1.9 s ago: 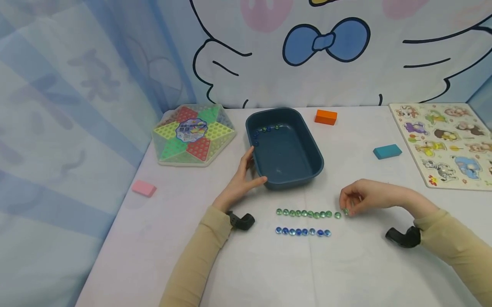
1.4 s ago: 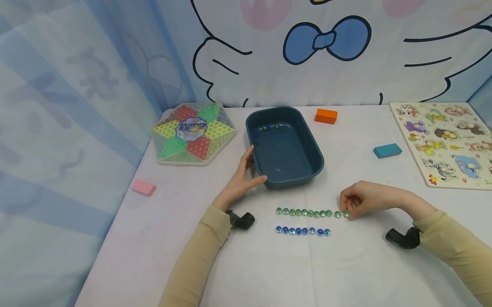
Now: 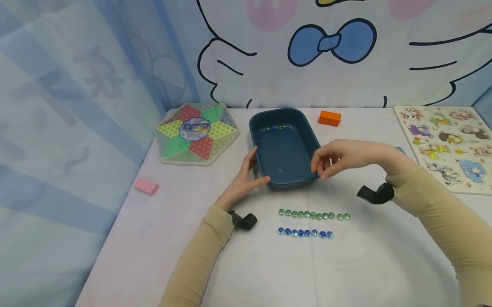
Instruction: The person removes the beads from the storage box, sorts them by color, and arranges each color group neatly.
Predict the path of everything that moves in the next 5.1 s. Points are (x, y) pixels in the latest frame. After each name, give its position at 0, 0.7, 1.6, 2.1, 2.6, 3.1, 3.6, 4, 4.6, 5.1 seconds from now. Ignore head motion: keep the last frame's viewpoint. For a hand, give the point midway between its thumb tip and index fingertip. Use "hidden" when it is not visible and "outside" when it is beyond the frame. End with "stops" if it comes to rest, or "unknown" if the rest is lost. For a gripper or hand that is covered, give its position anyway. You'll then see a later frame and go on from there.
blue glass bead: hidden hidden hidden hidden hidden (265, 141) (264, 139) (277, 138) (309, 168) (332, 209)
right hand: (318, 176) (275, 139) (262, 140) (261, 142) (261, 147) (266, 143) (266, 140) (279, 140) (309, 169) (333, 209)

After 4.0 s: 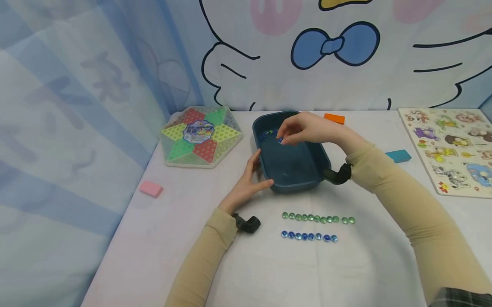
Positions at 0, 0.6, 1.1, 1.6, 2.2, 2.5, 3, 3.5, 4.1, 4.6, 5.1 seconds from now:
blue glass bead: (280, 141) (312, 170) (336, 211) (343, 236) stops
right hand: (282, 142) (312, 172) (336, 212) (343, 237) (342, 237) (341, 236) (340, 229) (320, 180) (288, 133) (270, 128) (265, 132)

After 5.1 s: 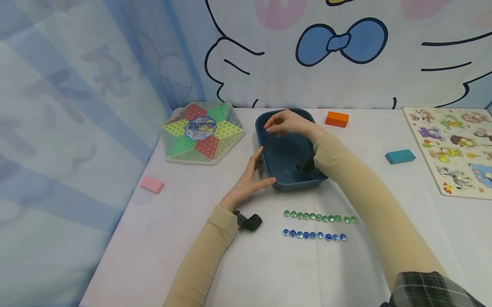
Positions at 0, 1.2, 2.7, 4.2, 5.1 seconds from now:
blue glass bead: hidden hidden hidden (313, 170) (350, 231)
right hand: (268, 130) (267, 143) (270, 151) (315, 171) (351, 230)

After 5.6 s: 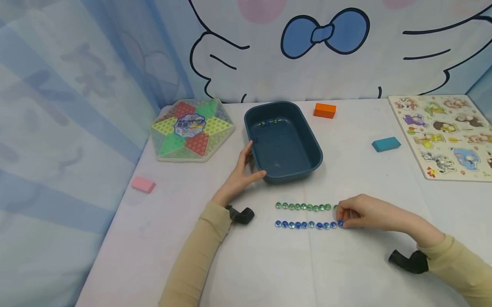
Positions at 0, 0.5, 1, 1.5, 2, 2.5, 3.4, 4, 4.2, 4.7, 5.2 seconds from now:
right hand: (341, 223) (339, 223) (324, 198) (291, 151) (268, 131) (262, 132) (258, 138) (256, 139) (258, 137) (261, 124) (267, 125)

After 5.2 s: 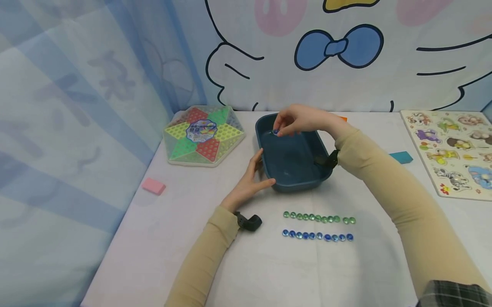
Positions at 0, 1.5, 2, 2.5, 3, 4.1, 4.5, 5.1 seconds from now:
blue glass bead: (275, 132) (351, 212) (362, 231) (359, 236) stops
right hand: (278, 133) (351, 214) (361, 229) (358, 235) (356, 237) (353, 223) (330, 195) (298, 154)

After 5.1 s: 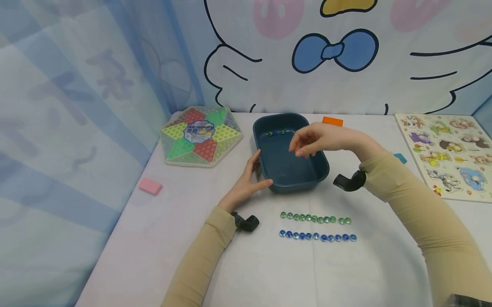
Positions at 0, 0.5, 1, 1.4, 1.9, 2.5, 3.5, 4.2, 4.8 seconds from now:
blue glass bead: (275, 133) hidden hidden hidden hidden hidden (281, 124) (295, 136) (317, 168)
right hand: (295, 154) (280, 140) (274, 131) (276, 130) (277, 132) (276, 135) (281, 125) (298, 137) (319, 168)

